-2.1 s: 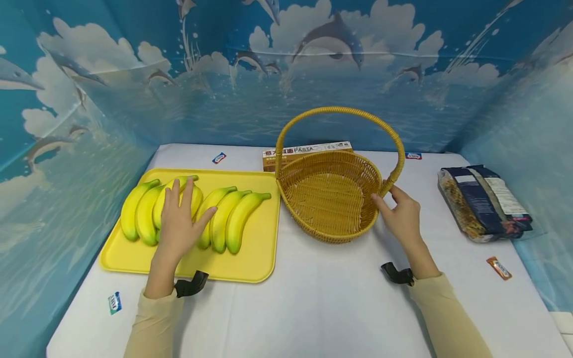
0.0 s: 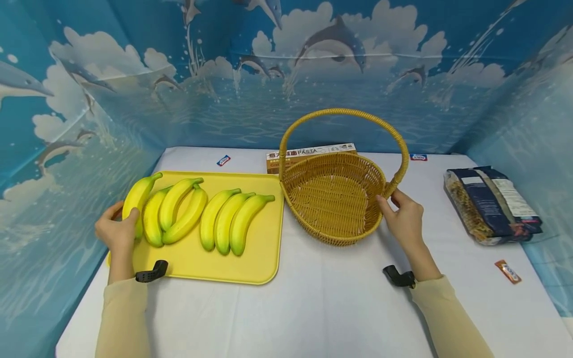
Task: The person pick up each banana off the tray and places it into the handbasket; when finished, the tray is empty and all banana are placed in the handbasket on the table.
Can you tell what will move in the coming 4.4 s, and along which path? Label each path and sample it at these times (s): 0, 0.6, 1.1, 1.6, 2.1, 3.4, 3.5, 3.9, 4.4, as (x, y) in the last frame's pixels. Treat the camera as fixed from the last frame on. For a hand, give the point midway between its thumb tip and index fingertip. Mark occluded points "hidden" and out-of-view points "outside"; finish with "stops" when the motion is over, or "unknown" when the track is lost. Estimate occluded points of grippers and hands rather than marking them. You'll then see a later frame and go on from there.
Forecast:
yellow banana: (135, 201) (232, 188) (318, 177) (322, 177) (320, 183) (317, 190) stops
yellow banana: (151, 217) (151, 217) (151, 217) (151, 217) (151, 217) (151, 217) (151, 217) (154, 208) (149, 203)
left hand: (138, 204) (234, 191) (318, 177) (324, 177) (321, 181) (147, 195) (148, 197) (157, 207) (153, 204)

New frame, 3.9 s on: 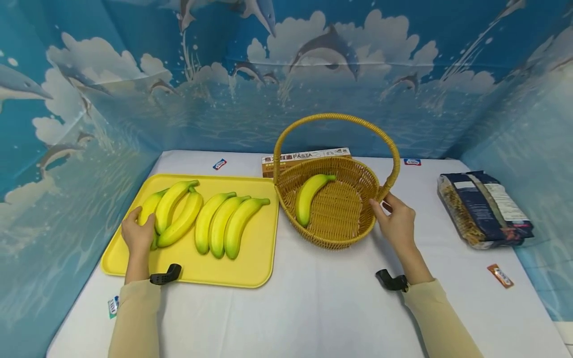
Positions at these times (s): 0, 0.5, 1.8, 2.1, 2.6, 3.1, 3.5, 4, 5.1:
yellow banana: (149, 211) (144, 206) (322, 186) (322, 189) (325, 197) (320, 199) stops
yellow banana: (167, 202) (167, 202) (167, 202) (167, 202) (167, 202) (167, 202) (167, 202) (167, 202) (169, 184)
left hand: (152, 210) (148, 207) (331, 184) (332, 188) (333, 195) (331, 194) (217, 180) (165, 190) (174, 191)

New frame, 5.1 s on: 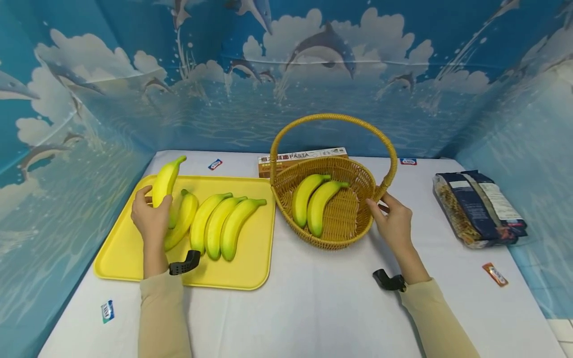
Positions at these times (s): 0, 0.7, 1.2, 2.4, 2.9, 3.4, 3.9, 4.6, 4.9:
yellow banana: (164, 184) (307, 184) (340, 195) (334, 205) stops
yellow banana: (184, 220) (184, 220) (184, 220) (184, 220) (184, 220) (182, 219) (183, 218) (227, 184) (295, 184)
left hand: (168, 191) (315, 186) (346, 195) (239, 188) (174, 199) (186, 215) (189, 217) (233, 190) (299, 194)

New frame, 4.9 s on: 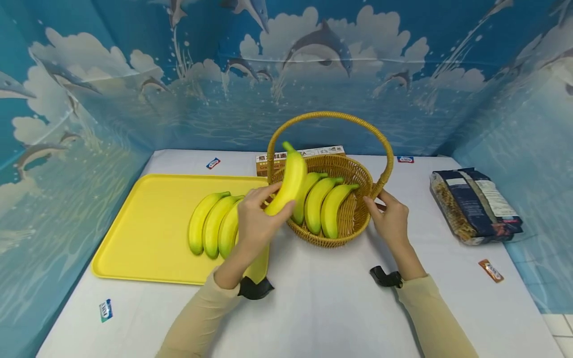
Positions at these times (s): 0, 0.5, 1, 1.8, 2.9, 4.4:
yellow banana: (292, 183) (350, 191) (352, 204) (348, 211) stops
yellow banana: (198, 219) (198, 219) (198, 219) (198, 219) (199, 217) (303, 170)
left hand: (296, 193) (356, 199) (362, 206) (248, 195) (212, 206) (314, 167)

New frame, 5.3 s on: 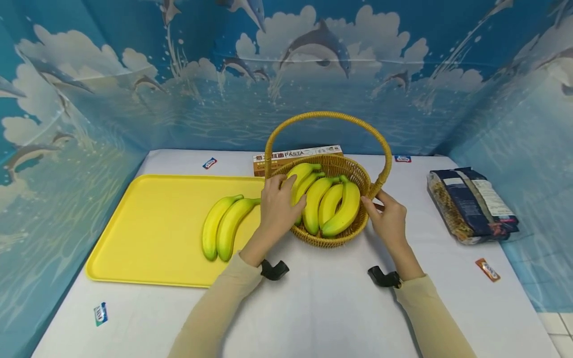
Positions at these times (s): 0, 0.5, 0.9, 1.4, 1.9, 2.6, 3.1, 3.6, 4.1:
yellow banana: (295, 176) (298, 187) stops
yellow banana: (211, 224) (211, 224) (211, 224) (213, 224) (209, 218) (284, 197) (311, 187) (314, 194) (313, 195)
left hand: (307, 185) (214, 191) (206, 194) (226, 209) (219, 206) (296, 182) (323, 174) (327, 182) (326, 183)

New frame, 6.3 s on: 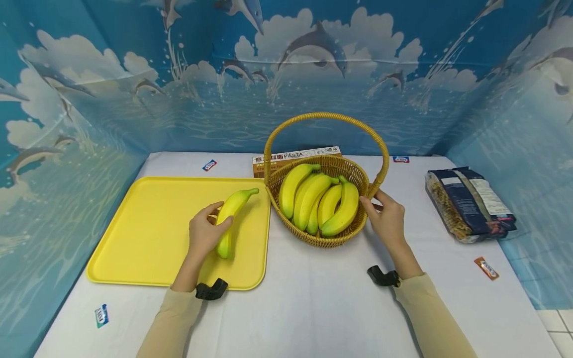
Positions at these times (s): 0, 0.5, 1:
yellow banana: (227, 216) (296, 189) (326, 186)
left hand: (239, 210) (307, 183) (335, 184)

